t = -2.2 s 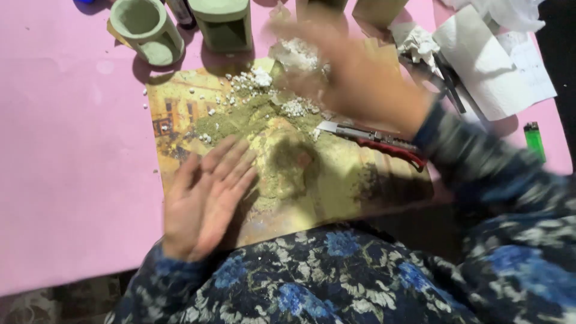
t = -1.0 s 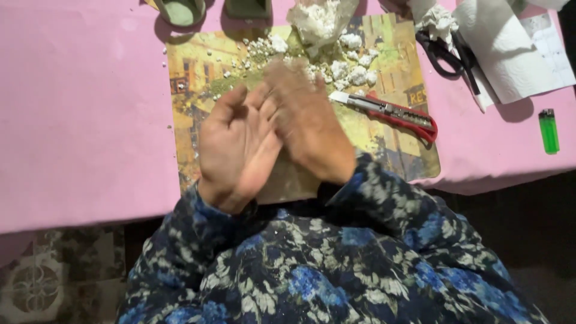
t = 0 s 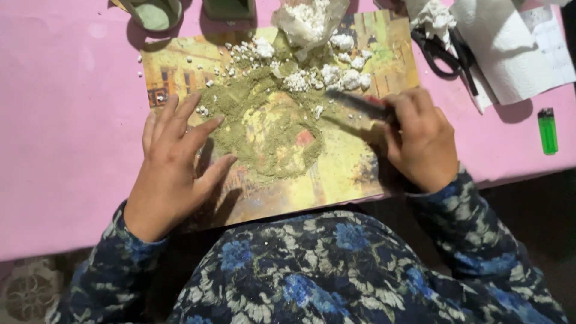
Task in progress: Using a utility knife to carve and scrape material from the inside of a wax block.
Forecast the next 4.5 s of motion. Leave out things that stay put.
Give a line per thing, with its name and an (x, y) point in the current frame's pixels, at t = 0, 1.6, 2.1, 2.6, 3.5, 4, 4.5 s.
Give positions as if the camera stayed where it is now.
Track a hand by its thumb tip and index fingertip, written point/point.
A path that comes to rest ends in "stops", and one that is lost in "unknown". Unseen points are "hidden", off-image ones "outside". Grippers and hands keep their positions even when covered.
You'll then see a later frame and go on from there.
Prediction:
red utility knife: (376, 108) (404, 114) stops
grey-green square wax block: (392, 3) (392, 3) (378, 6) (354, 10) (249, 108) (262, 96) (257, 114)
left hand: (229, 160)/(219, 120) (228, 159)/(227, 115) (231, 153)/(230, 110) (280, 160)/(258, 75) (243, 122)/(248, 77) (242, 117)/(249, 74) (256, 134)/(249, 84)

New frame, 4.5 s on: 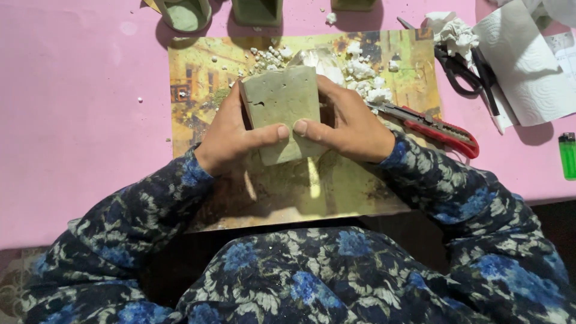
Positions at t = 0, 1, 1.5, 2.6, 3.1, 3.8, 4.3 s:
left hand: (283, 132)/(277, 83) (283, 119)/(274, 86) (284, 126)/(271, 82) (291, 143)/(273, 80) (289, 144)/(272, 83) (283, 122)/(273, 75) (286, 144)/(263, 65)
right hand: (299, 128)/(293, 76) (301, 118)/(295, 91) (297, 128)/(295, 82) (304, 112)/(297, 86) (296, 132)/(295, 82) (300, 142)/(296, 78) (299, 147)/(297, 77)

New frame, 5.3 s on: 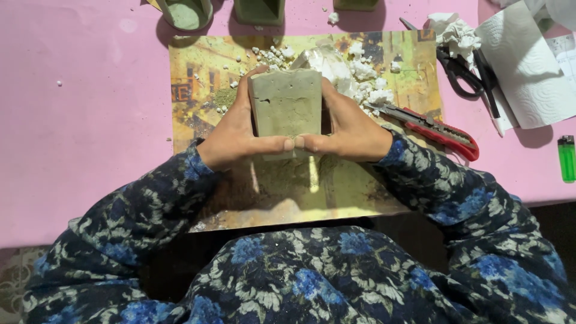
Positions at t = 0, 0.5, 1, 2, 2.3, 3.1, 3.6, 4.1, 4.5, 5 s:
left hand: (289, 148)/(266, 63) (284, 136)/(266, 68) (283, 129)/(266, 66) (283, 120)/(265, 73) (280, 121)/(263, 73) (281, 120)/(265, 76) (283, 122)/(266, 76) (290, 132)/(268, 75) (290, 135)/(269, 72) (294, 142)/(274, 77)
right hand: (304, 142)/(301, 78) (305, 136)/(302, 76) (304, 127)/(299, 77) (301, 125)/(301, 81) (302, 125)/(301, 83) (301, 127)/(301, 82) (297, 130)/(301, 83) (301, 120)/(300, 88) (300, 124)/(300, 82) (303, 112)/(299, 85)

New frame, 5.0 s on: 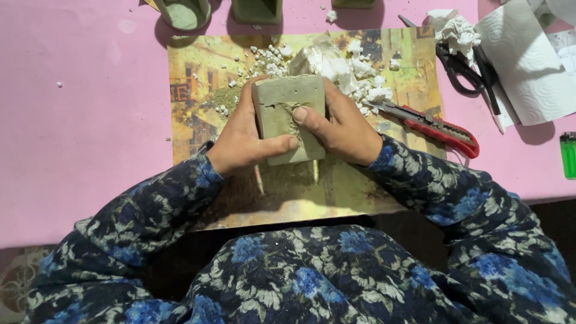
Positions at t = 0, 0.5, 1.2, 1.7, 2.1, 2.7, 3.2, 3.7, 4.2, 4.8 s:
grey-green square wax block: (291, 118) (286, 116) (289, 118) (288, 109) (286, 110) (290, 116) (287, 115) (288, 100) (292, 98) (291, 103)
left hand: (292, 142)/(272, 77) (271, 101)/(267, 75) (263, 96)/(265, 75) (278, 117)/(261, 59) (272, 111)/(261, 61) (273, 108)/(265, 72) (265, 96)/(266, 71) (283, 115)/(252, 55) (276, 111)/(248, 52) (281, 116)/(258, 49)
right hand: (300, 112)/(296, 85) (291, 135)/(297, 81) (298, 116)/(299, 84) (305, 122)/(305, 66) (300, 125)/(298, 67) (302, 113)/(297, 77) (293, 131)/(294, 78) (292, 129)/(309, 61) (292, 123)/(314, 58) (297, 118)/(307, 68)

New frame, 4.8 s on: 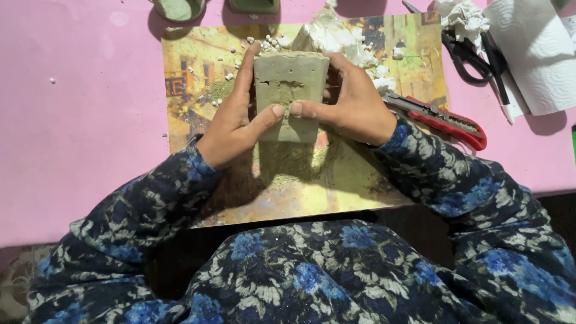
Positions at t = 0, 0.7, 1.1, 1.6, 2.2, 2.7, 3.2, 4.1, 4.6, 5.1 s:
left hand: (278, 110)/(253, 39) (275, 100)/(252, 42) (266, 108)/(241, 43) (282, 117)/(250, 49) (286, 123)/(253, 50) (284, 121)/(255, 52) (281, 120)/(253, 51) (279, 114)/(253, 49) (276, 110)/(253, 51) (278, 109)/(249, 51)
right hand: (296, 111)/(305, 59) (292, 116)/(304, 61) (290, 119)/(305, 61) (299, 107)/(296, 68) (305, 96)/(298, 64) (302, 102)/(296, 65) (307, 87)/(293, 64) (304, 99)/(296, 57) (300, 106)/(294, 55) (300, 111)/(297, 49)

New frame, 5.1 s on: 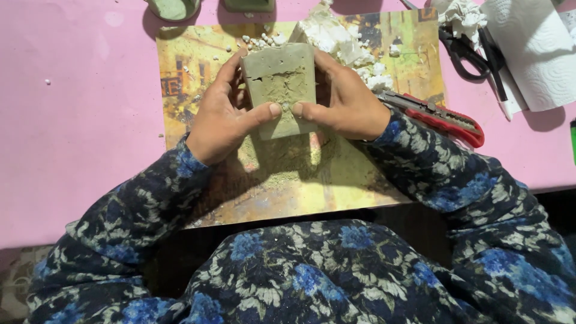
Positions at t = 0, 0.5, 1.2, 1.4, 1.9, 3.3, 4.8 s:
grey-green square wax block: (281, 91) (277, 89) (278, 90) (278, 90) (278, 89) (266, 80) (267, 152)
left hand: (274, 109)/(244, 50) (276, 108)/(255, 56) (280, 119)/(255, 52) (280, 120)/(251, 48) (275, 113)/(256, 49) (275, 136)/(240, 24) (285, 25)/outside
right hand: (296, 110)/(292, 48) (291, 118)/(289, 52) (298, 121)/(293, 50) (299, 120)/(293, 48) (296, 112)/(291, 46) (297, 105)/(290, 24) (326, 83)/(332, 3)

